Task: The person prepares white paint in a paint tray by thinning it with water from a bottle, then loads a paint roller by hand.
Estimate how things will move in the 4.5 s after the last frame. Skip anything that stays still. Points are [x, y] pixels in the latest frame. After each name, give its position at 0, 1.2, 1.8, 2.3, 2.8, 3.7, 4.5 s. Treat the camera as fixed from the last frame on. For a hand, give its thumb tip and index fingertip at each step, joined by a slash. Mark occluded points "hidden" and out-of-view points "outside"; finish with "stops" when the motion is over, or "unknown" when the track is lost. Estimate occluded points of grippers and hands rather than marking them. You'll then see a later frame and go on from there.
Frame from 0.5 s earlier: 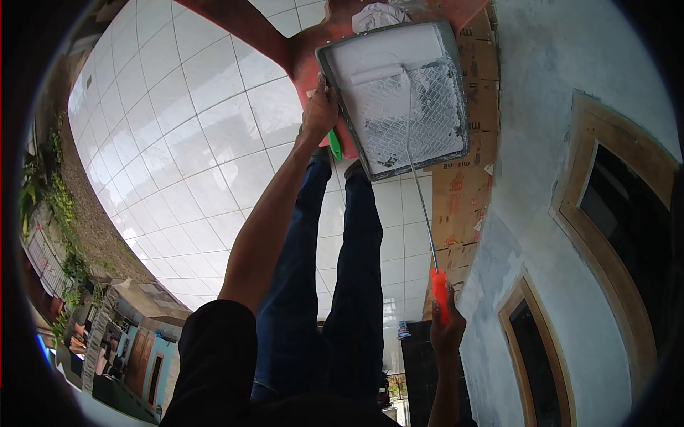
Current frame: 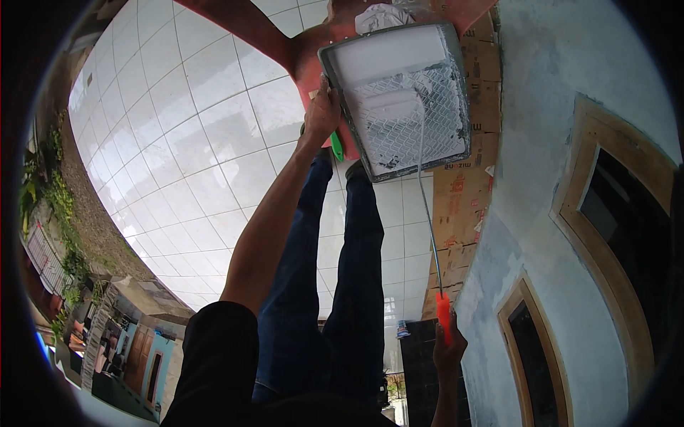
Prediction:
paint roller with orange handle: [426, 207] [455, 155] [412, 165] [441, 159] [406, 171] [428, 219] [428, 214]
right hand: [438, 325]/[451, 310] [464, 267]/[479, 248] [447, 280]/[457, 261] [453, 275]/[468, 255] [422, 287]/[438, 265] [437, 334]/[451, 318] [436, 327]/[447, 311]

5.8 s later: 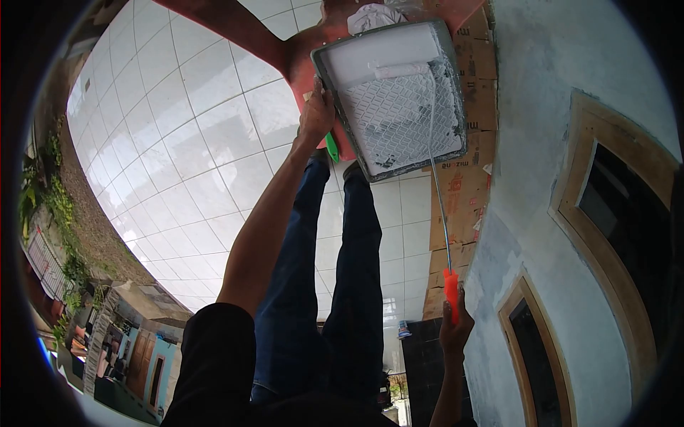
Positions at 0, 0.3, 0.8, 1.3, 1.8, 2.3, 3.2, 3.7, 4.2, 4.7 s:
paint roller with orange handle: [437, 188] [442, 201] [441, 205] [441, 169] [429, 169] [397, 173] [417, 182] [443, 170] [453, 179] [460, 178]
left hand: [328, 90]/[314, 75] [329, 91]/[314, 75] [329, 90]/[314, 75] [329, 92]/[322, 92] [340, 118]/[324, 101] [344, 123]/[327, 101] [341, 125]/[329, 105] [356, 150]/[346, 144] [355, 151]/[348, 143] unknown
right hand: [447, 303]/[459, 286] [449, 312]/[461, 295] [450, 312]/[463, 295] [453, 276]/[467, 257] [439, 276]/[453, 257] [417, 277]/[431, 257] [436, 281]/[448, 261] [459, 263]/[470, 242] [473, 275]/[484, 254] [477, 274]/[488, 253]

